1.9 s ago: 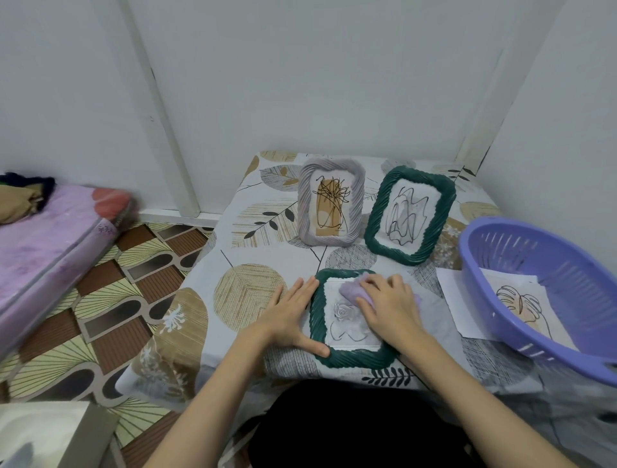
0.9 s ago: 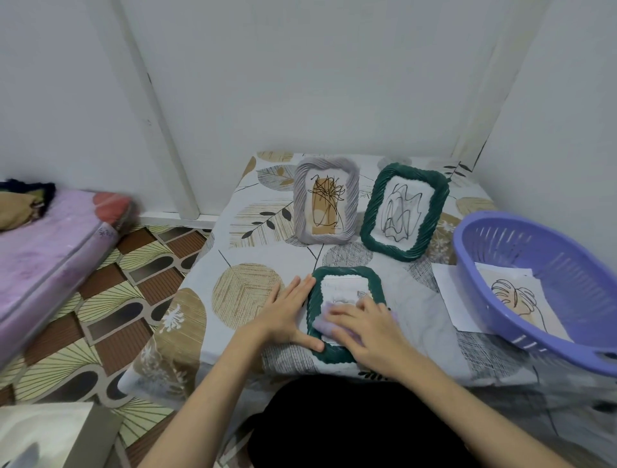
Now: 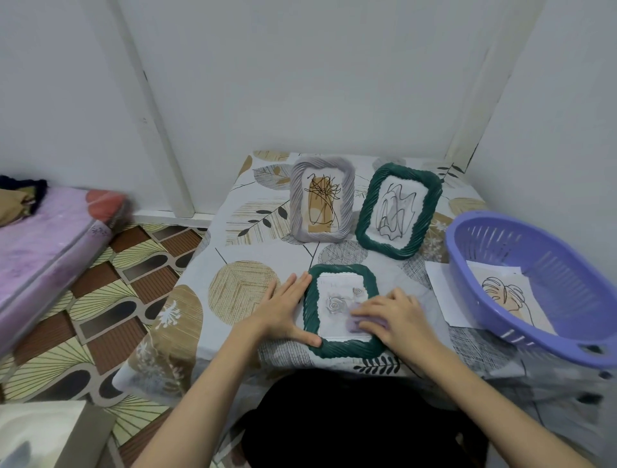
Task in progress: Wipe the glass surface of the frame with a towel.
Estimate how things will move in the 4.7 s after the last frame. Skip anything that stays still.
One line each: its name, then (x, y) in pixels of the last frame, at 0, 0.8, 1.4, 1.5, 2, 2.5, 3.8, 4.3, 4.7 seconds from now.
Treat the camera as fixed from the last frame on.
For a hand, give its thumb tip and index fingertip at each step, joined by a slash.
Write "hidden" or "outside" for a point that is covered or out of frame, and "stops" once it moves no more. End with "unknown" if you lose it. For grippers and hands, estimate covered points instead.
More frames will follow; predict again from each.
lilac towel: (364, 319) (360, 292) (332, 302) (335, 326) (333, 288) (371, 283) (250, 303) stops
green frame with rose drawing: (342, 310) (345, 310) (342, 311) (342, 309) (344, 310) (344, 311) (346, 293) (347, 273) (297, 247)
left hand: (324, 345)/(312, 272) (323, 345)/(312, 273) (322, 348)/(312, 272) (324, 349)/(312, 273) (325, 351)/(313, 273) (336, 278)/(324, 248) (327, 291)/(321, 250) (327, 273)/(321, 223) (279, 250)/(269, 203)
right hand: (356, 322)/(349, 314) (364, 297)/(355, 279) (324, 302)/(317, 290) (330, 333)/(321, 326) (334, 275)/(328, 264) (374, 289)/(372, 255) (375, 311)/(395, 273) (361, 285)/(397, 219) (315, 230)/(335, 174)

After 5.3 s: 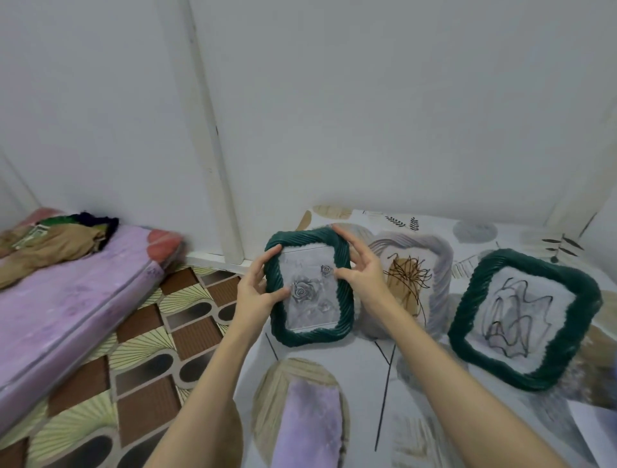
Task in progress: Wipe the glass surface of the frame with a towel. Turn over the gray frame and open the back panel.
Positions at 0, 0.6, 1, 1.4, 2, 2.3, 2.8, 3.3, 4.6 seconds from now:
gray picture frame: (409, 285) (409, 285) (408, 290) (417, 295) (532, 467) outside outside outside outside
left hand: (293, 290)/(283, 248) (293, 295)/(280, 253) (362, 281)/(365, 249) (377, 298)/(392, 257) (484, 447)/(466, 362) (489, 408)/(492, 374) outside/(444, 398) outside/(400, 406) outside/(431, 440)
right hand: (333, 274)/(332, 227) (324, 271)/(327, 229) (422, 281)/(422, 248) (429, 290)/(437, 248) (558, 394)/(550, 330) (595, 445)/(590, 398) (563, 461)/(572, 403) outside/(505, 434) outside/(503, 459)

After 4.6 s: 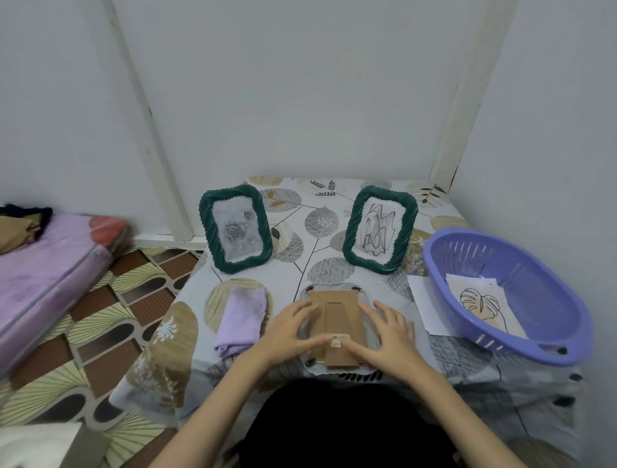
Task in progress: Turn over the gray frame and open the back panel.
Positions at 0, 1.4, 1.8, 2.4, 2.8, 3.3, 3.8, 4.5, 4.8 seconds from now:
gray picture frame: (334, 329) (335, 320) (335, 320) (335, 318) (337, 319) (339, 318) (318, 320) (318, 320) (309, 318)
brown back panel: (335, 327) (336, 317) (339, 308) (337, 307) (336, 310) (376, 292) (387, 306) (366, 315) (373, 319)
paper with ochre vase drawing: hidden hidden (325, 314) (325, 314) (325, 314) (325, 314) (325, 314) (325, 314) (306, 308)
left hand: (335, 342)/(320, 302) (305, 318)/(305, 299) (312, 324)/(314, 305) (321, 331)/(316, 309) (320, 329)/(315, 309) (308, 330)/(311, 312) (290, 322)/(288, 324) (293, 312)/(285, 290) (310, 333)/(294, 284)
right hand: (343, 348)/(358, 300) (317, 334)/(358, 308) (333, 322)/(358, 312) (338, 315)/(358, 307) (327, 329)/(355, 308) (367, 311)/(388, 295) (376, 326)/(401, 309) (355, 328)/(369, 306) (331, 343)/(331, 317)

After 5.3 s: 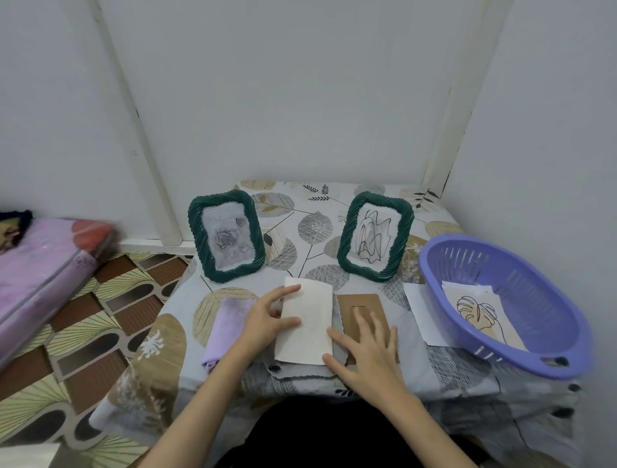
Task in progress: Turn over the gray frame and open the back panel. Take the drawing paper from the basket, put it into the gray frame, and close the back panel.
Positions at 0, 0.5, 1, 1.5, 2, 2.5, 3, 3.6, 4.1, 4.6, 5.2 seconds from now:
paper with ochre vase drawing: (305, 321) (373, 295) (429, 297) (438, 313) (427, 318) stops
paper with leaf drawing: (481, 316) (481, 316) (481, 316) (481, 316) (472, 315) (476, 317) (458, 281) (366, 282) (303, 321) (305, 327) (306, 330)
purple plastic basket: (504, 305) (504, 305) (522, 296) (516, 297) (499, 304) (498, 304) (506, 305) stops
left hand: (300, 325)/(301, 289) (361, 303)/(361, 271) (407, 304)/(403, 276) (429, 331)/(421, 298) (442, 287)/(423, 260) (444, 294)/(426, 259) (451, 239)/(478, 240) (371, 293)/(371, 263) (288, 339)/(291, 301) (293, 350)/(293, 311) (286, 356)/(290, 314)
right hand: (328, 356)/(326, 324) (448, 322)/(431, 296) (475, 302)/(461, 275) (465, 305)/(452, 278) (484, 294)/(476, 280) (512, 326)/(519, 308) (468, 278)/(470, 286) (390, 295)/(389, 266) (314, 335)/(317, 301) (317, 345)/(317, 315) (321, 346)/(315, 317)

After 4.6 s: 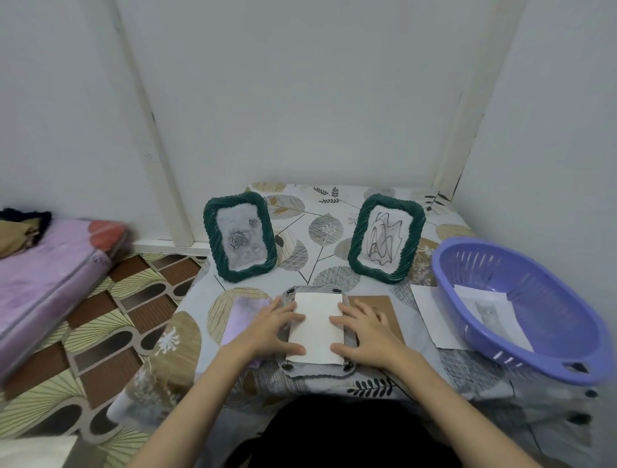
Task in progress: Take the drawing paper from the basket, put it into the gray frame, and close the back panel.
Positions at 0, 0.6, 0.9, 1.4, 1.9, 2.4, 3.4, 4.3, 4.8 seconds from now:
gray picture frame: (316, 331) (316, 331) (316, 331) (316, 331) (319, 334) (339, 336) stops
brown back panel: (377, 320) (377, 320) (377, 320) (377, 320) (378, 323) (347, 328) (336, 332) (341, 335) (340, 336)
paper with leaf drawing: (316, 328) (316, 330) (316, 329) (318, 331) (319, 331) (328, 344) hidden hidden hidden
left hand: (305, 349)/(305, 312) (299, 355)/(302, 314) (301, 349)/(300, 305) (302, 354)/(300, 308) (303, 355)/(300, 310) (331, 362)/(323, 316) (309, 357)/(314, 310) (323, 361)/(319, 308) (324, 361)/(320, 309)
right hand: (329, 345)/(329, 316) (333, 346)/(326, 318) (325, 339)/(327, 309) (331, 335)/(336, 305) (373, 328)/(395, 322) (348, 331)/(351, 311) (326, 332)/(337, 317) (366, 379)/(359, 345) (366, 372)/(363, 360)

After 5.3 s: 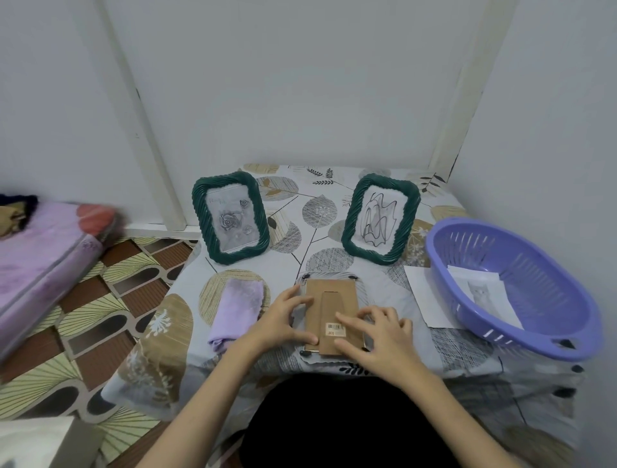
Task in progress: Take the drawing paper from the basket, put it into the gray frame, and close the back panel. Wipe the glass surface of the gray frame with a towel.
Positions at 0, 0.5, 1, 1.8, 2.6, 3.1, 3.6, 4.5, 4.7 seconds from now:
gray picture frame: (333, 318) (332, 320) (332, 320) (333, 308) (334, 309) (332, 309) (332, 306) (338, 286) (330, 302)
paper with leaf drawing: hidden hidden hidden hidden hidden hidden hidden (335, 285) (329, 298)
left hand: (317, 339)/(312, 294) (313, 350)/(310, 299) (312, 347)/(311, 301) (309, 275)/(308, 262) (314, 276)/(311, 267) (313, 278)/(309, 269) (309, 304)/(298, 279) (329, 295)/(311, 262) (321, 322)/(299, 277)
right hand: (337, 347)/(333, 313) (335, 350)/(335, 315) (335, 349)/(335, 317) (348, 279)/(350, 264) (351, 279)/(354, 265) (351, 279)/(353, 266) (348, 309)/(358, 288) (356, 274)/(362, 247) (357, 293)/(359, 271)

